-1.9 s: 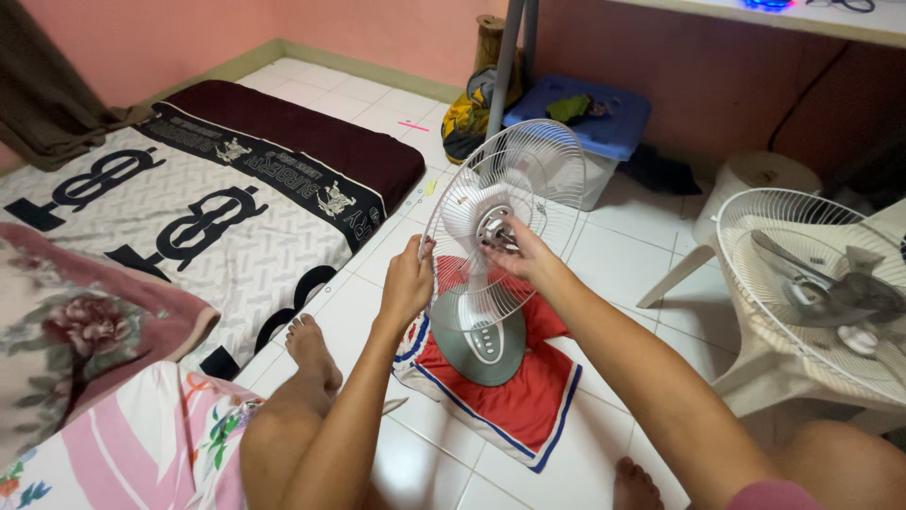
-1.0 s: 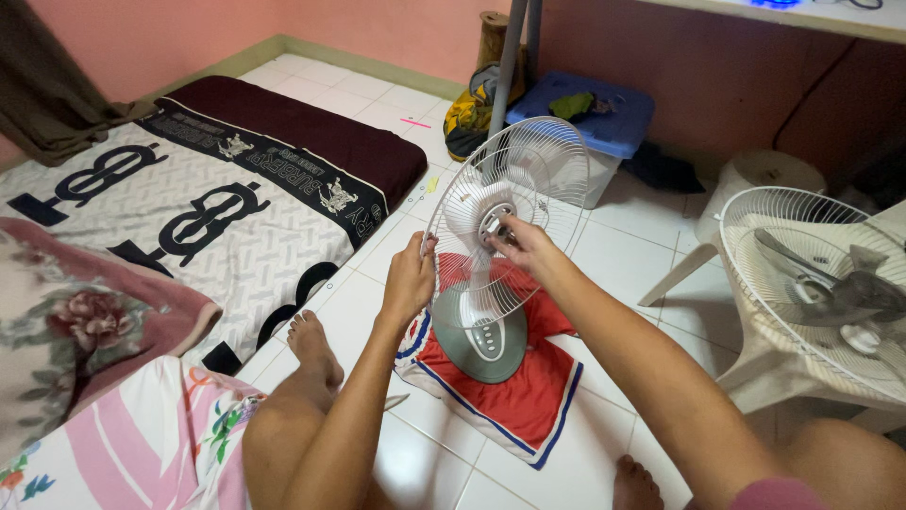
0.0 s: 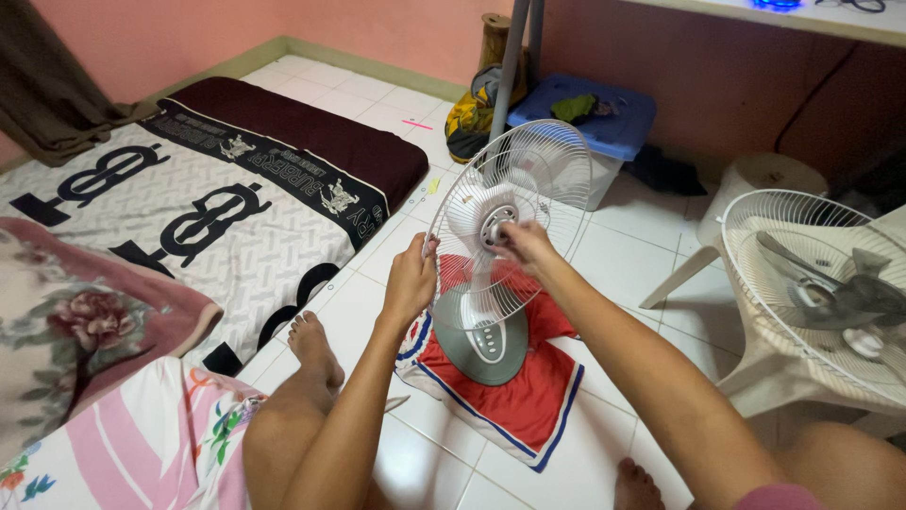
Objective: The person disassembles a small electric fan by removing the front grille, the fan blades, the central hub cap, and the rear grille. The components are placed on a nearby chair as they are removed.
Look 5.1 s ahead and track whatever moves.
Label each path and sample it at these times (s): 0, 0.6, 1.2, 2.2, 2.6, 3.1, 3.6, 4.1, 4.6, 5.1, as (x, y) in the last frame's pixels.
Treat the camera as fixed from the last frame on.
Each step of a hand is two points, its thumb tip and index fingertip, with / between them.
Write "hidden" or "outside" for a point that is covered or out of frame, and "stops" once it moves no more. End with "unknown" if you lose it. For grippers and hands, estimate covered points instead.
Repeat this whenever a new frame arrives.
right hand: (501, 221)/(501, 225) (521, 207)/(505, 224) (530, 201)/(512, 209) (522, 207)/(514, 217) (534, 204)/(523, 208) (539, 204)/(526, 207) (540, 205)/(526, 212) (522, 214)/(519, 223) (493, 233)/(509, 224) (493, 252)/(503, 217)

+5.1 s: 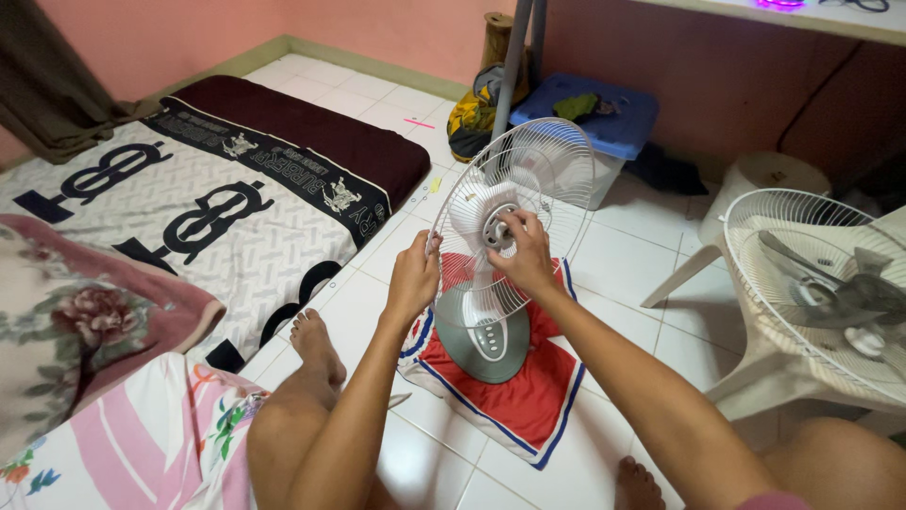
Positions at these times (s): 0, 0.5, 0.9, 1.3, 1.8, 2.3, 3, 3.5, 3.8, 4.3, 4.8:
white plastic ring nut: (504, 231) (506, 230) (510, 235) (524, 240) (633, 254) (700, 204) outside (885, 276) (883, 293) stops
right hand: (494, 250)/(504, 216) (517, 233)/(539, 204) (494, 243)/(510, 221) (505, 247)/(519, 227) (670, 250)/(621, 228) (651, 207)/(720, 182) (884, 288)/outside (853, 279)/(884, 269) (704, 194)/(720, 168) (574, 191)/(578, 178) (582, 165)/(584, 162)

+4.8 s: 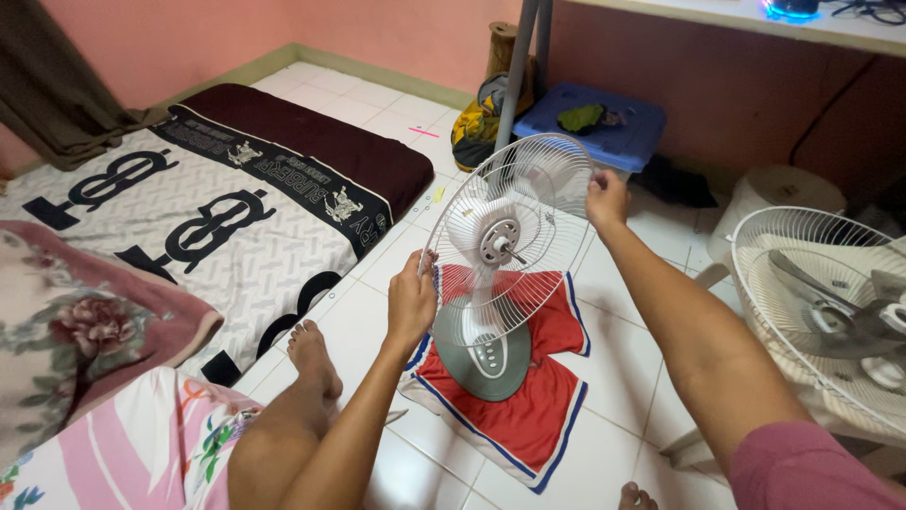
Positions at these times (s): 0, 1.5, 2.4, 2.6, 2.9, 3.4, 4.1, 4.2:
white wire rear fan grille: (507, 238) (511, 244) (542, 284) (552, 302) (559, 317) (584, 223) (565, 299) (566, 303)
left hand: (427, 258)/(433, 255) (429, 266)/(436, 261) (426, 286)/(445, 288) (403, 279)/(429, 289) (393, 278)/(420, 296) (396, 262)/(397, 235) (335, 260)/(368, 243) (346, 267)/(385, 255)
right hand: (592, 182)/(594, 179) (604, 188)/(603, 187) (679, 214)/(676, 209) (717, 222)/(708, 220) (757, 236)/(729, 238) (791, 226)/(776, 208) (775, 289)/(771, 292) (767, 300)/(770, 299)

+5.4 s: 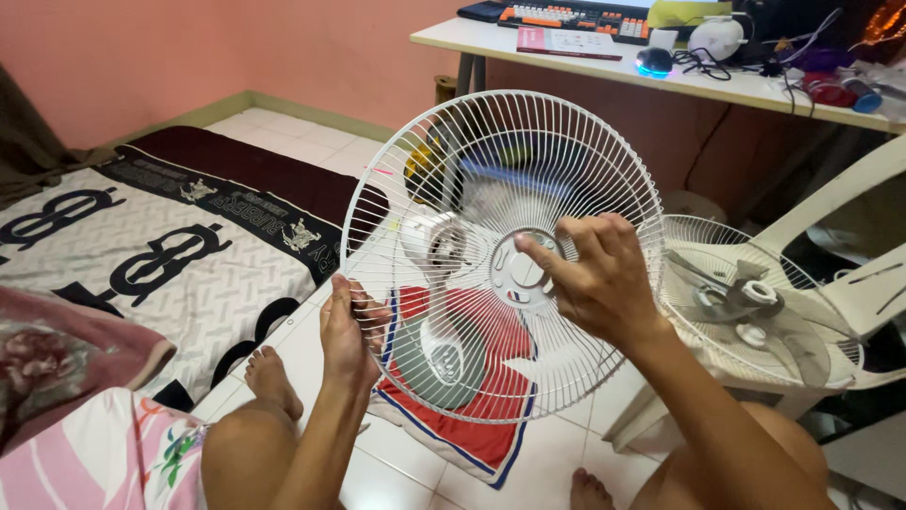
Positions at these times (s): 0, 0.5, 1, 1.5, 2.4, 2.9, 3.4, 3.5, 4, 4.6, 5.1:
white wire rear fan grille: (505, 258) (505, 253) (445, 226) (466, 202) (805, 278) (764, 292) (761, 299) (762, 299) (762, 301) (754, 299) (742, 287)
left hand: (332, 279)/(359, 300) (342, 284)/(374, 305) (352, 301)/(381, 322) (330, 327)/(376, 336) (679, 278)/(680, 285) (661, 294)/(658, 283) (671, 296)/(668, 296) (671, 295)/(667, 295) (671, 299)/(656, 285) (667, 302)/(654, 292) (503, 255)/(509, 261)
right hand: (551, 266)/(520, 241) (569, 285)/(551, 239) (586, 311)/(590, 334) (608, 276)/(597, 283) outside (885, 351)/(869, 324) (882, 362)/(843, 334) (880, 353)/(844, 338) (875, 363)/(874, 377) (849, 364)/(840, 372) (764, 287)/(773, 288)

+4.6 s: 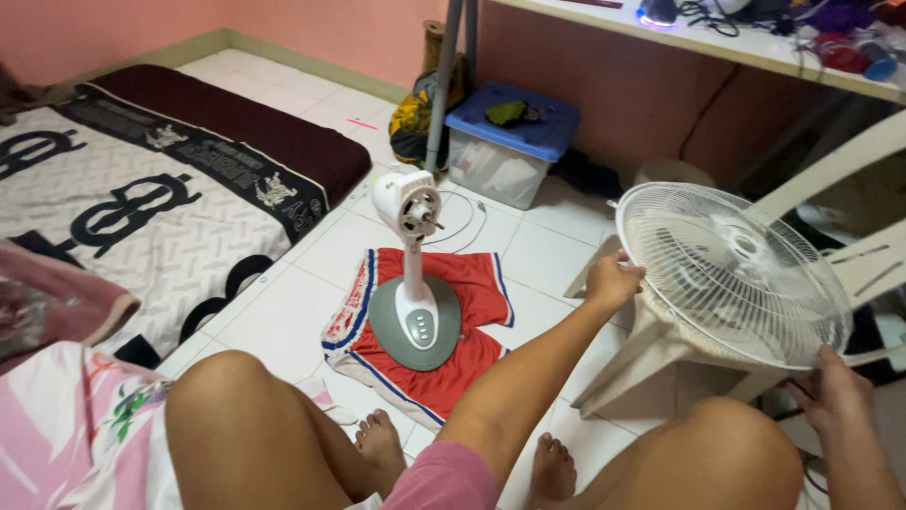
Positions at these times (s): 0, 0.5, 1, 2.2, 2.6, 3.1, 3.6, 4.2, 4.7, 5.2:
white wire rear fan grille: (735, 269) (723, 255) stops
white fan body with gray base: (412, 271) (412, 271) (412, 271) (435, 274) (461, 272) (460, 272) (437, 271) stops
left hand: (643, 269)/(632, 259) (475, 216)/(482, 222) (349, 206)/(356, 207) (372, 225)/(373, 219) (414, 223)/(421, 216) (436, 275)/(432, 237) (440, 242)/(434, 226) (433, 247)/(429, 226) stops
right hand: (820, 339)/(810, 345) (744, 257)/(753, 258) (405, 186)/(444, 142) (438, 221)/(468, 184) (496, 236)/(520, 198) (478, 232)/(514, 200) (403, 202)/(453, 174) (404, 195)/(456, 175) (403, 198)/(455, 178) (403, 202)/(456, 183)

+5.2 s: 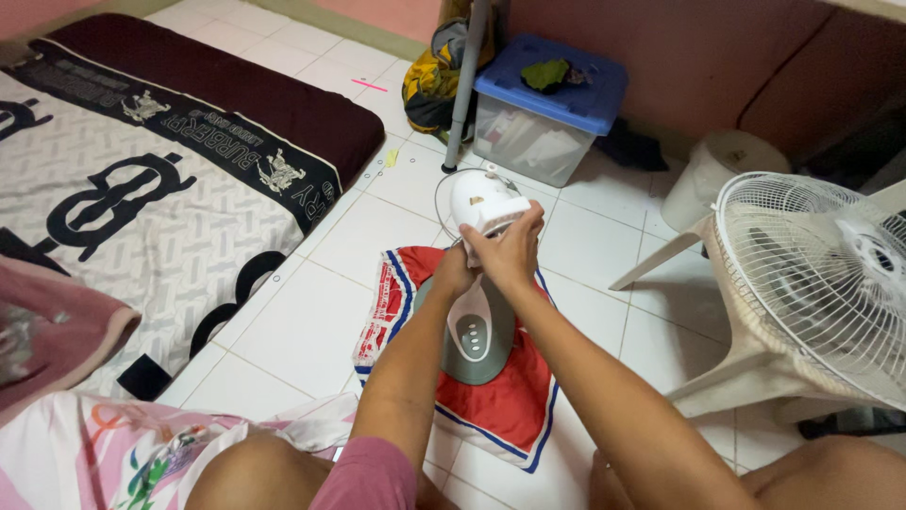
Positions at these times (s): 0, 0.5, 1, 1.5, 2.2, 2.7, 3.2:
white fan body with gray base: (471, 279) (472, 276) (482, 285) (506, 303) (505, 291) (483, 286) (482, 292)
left hand: (485, 266)/(476, 240) (485, 266)/(479, 244) (503, 279)/(481, 244) (536, 291)/(517, 274) (534, 285)/(524, 253) (501, 278)/(490, 256) (490, 289)/(475, 262)
right hand: (462, 227)/(529, 201) (466, 236)/(527, 204) (546, 266)/(551, 192) (640, 268)/(583, 199) (621, 261)/(594, 200) (511, 253)/(532, 210) (501, 253)/(531, 205)

